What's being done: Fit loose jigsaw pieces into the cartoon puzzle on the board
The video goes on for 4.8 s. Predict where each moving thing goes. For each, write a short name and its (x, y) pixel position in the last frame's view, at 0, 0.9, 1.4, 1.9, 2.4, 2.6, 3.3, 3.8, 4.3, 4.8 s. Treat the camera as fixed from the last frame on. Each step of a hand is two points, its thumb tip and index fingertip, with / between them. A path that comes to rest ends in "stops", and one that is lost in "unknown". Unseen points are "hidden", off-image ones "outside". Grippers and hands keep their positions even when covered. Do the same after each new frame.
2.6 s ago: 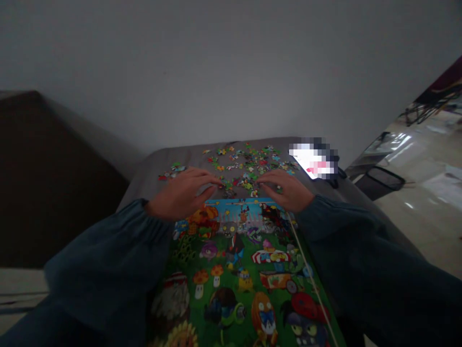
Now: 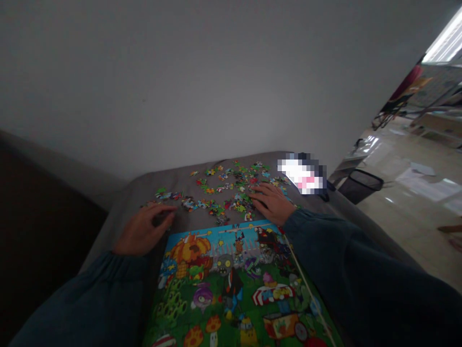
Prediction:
green and orange jigsaw piece: (201, 181) (201, 181) (220, 174) (228, 195) (245, 240) (244, 248) (240, 236) (237, 232) (238, 238) (236, 247)
blue, white and orange jigsaw piece: hidden hidden hidden hidden (248, 261) (246, 270) (235, 254) (234, 251) (235, 255) (235, 265)
left hand: (175, 214)/(176, 211) (192, 190)/(195, 187) (223, 174)/(222, 168) unknown
right hand: (254, 202)/(248, 197) (278, 184)/(272, 186) (281, 182)/(275, 184) (282, 181)/(277, 183) (251, 241)/(241, 226) (243, 264)/(236, 259) (240, 238)/(243, 237) (240, 232)/(241, 250) (239, 237)/(244, 249) (239, 252)/(236, 247)

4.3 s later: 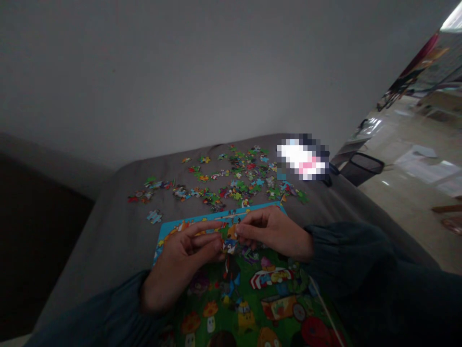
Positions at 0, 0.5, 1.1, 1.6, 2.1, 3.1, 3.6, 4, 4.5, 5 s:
green and orange jigsaw piece: (232, 229) (230, 239) (231, 235) (231, 235) (231, 239) (232, 236) (233, 240) (236, 229) (237, 230) (238, 256)
blue, white and orange jigsaw piece: (230, 247) (229, 258) (231, 248) hidden hidden (238, 255) (237, 256) (238, 251) (238, 250) (247, 285)
left hand: (226, 240)/(223, 225) (230, 245)/(226, 235) (233, 248)/(224, 234) (238, 252)/(227, 237) (238, 252)/(229, 240) (236, 250)/(228, 241) (236, 252)/(228, 239) (229, 243)/(230, 238) (231, 249)/(226, 238) (242, 269)/(239, 243)
right hand: (232, 229)/(239, 241) (232, 246)/(230, 240) (231, 245)/(236, 239) (234, 245)/(235, 238) (235, 250)/(236, 242) (234, 249)/(236, 238) (235, 253)/(237, 241) (235, 247)/(241, 232) (236, 243)/(241, 231) (241, 272)/(226, 239)

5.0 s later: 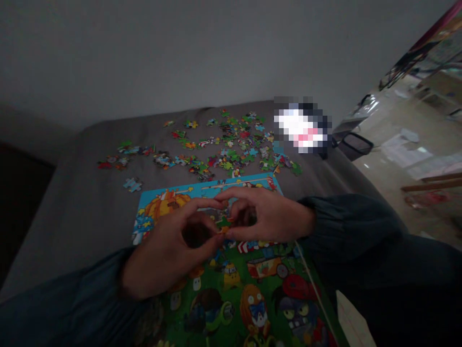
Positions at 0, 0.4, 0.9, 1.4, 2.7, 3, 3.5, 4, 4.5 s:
green and orange jigsaw piece: (224, 225) (234, 260) (248, 295) (254, 294) stops
blue, white and orange jigsaw piece: (232, 251) (239, 279) (257, 315) stops
left hand: (228, 237)/(225, 212) (233, 271)/(237, 242) (225, 246)/(232, 249) (224, 323)/(258, 304) (224, 314)/(262, 306) (222, 308)/(257, 302) (221, 304)/(257, 299) (188, 231)/(209, 213) (160, 183)/(164, 177)
right hand: (227, 240)/(211, 207) (238, 277)/(205, 219) (252, 304)/(211, 222) (240, 230)/(222, 206) (239, 226)/(223, 207) (238, 214)/(224, 202) (238, 214)/(224, 202) (285, 127)/(278, 124) (247, 171)/(236, 166)

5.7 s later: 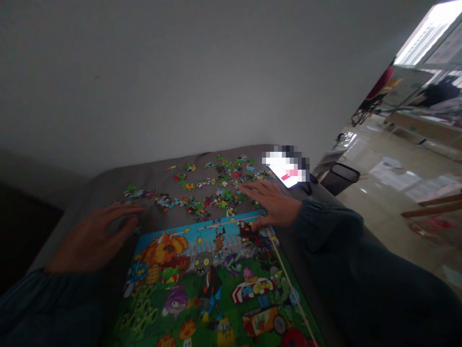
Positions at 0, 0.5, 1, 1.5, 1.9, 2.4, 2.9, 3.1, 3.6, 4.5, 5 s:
orange patterned jigsaw piece: hidden (173, 204) (173, 204) (173, 204) (173, 204) (180, 207) (160, 241) (154, 257) (161, 259) stops
left hand: (135, 220)/(141, 212) (127, 215)/(133, 207) (166, 198)/(171, 191) (154, 210)/(159, 204) (159, 210)/(164, 200) (174, 212)/(174, 206) (153, 246)/(159, 226) (150, 267)/(159, 244) (158, 273)/(169, 246) (142, 270)/(159, 257) (148, 265)/(162, 255)
right hand: (249, 229)/(238, 187) (253, 231)/(239, 187) (253, 208)/(243, 189) (255, 200)/(246, 191) (254, 201)/(245, 194) (255, 202)/(246, 196) stops

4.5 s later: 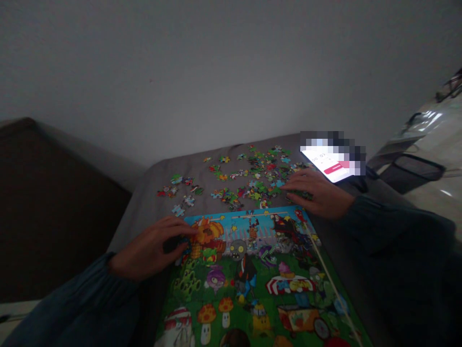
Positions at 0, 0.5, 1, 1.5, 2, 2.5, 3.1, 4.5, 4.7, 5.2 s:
brown and light blue jigsaw piece: hidden hidden hidden hidden (215, 193) (215, 193) (211, 185) (256, 219) (253, 221) (256, 230)
left hand: (187, 244)/(200, 235) (192, 241)/(202, 234) (191, 241)/(200, 239) (189, 243)/(196, 245) (189, 244)/(197, 244) (205, 197)/(207, 191) (211, 189)/(205, 191) (243, 226)/(253, 217) (243, 229)/(245, 229) (247, 239)/(251, 230)
right hand: (290, 195)/(281, 191) (290, 195)/(280, 191) (289, 195)/(281, 192) (289, 196)/(280, 192) (290, 195)/(280, 192) (289, 195)/(279, 193) (288, 195)/(279, 194) (284, 199)/(274, 197) stops

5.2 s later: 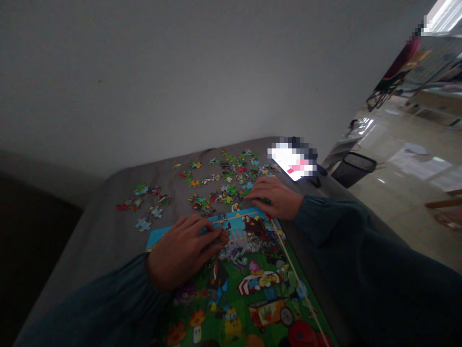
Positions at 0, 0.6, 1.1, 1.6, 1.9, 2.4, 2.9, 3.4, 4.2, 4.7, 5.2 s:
left hand: (218, 246)/(223, 236) (215, 259)/(224, 247) (217, 255)/(220, 252) (222, 267)/(225, 256) (215, 252)/(221, 244) (216, 247)/(224, 238) (213, 249)/(221, 242) (213, 248)/(222, 241) (217, 248)/(226, 239) (218, 248)/(226, 240) (219, 248)/(223, 245)
right hand: (253, 202)/(245, 200) (250, 272)/(235, 266) (252, 270)/(237, 262) (251, 269)/(237, 262) (252, 271)/(237, 263) (253, 270)/(237, 262) (252, 269)/(236, 262) (253, 267)/(239, 261) (253, 269)/(239, 260) (251, 267)/(239, 264) (251, 270)/(240, 265)

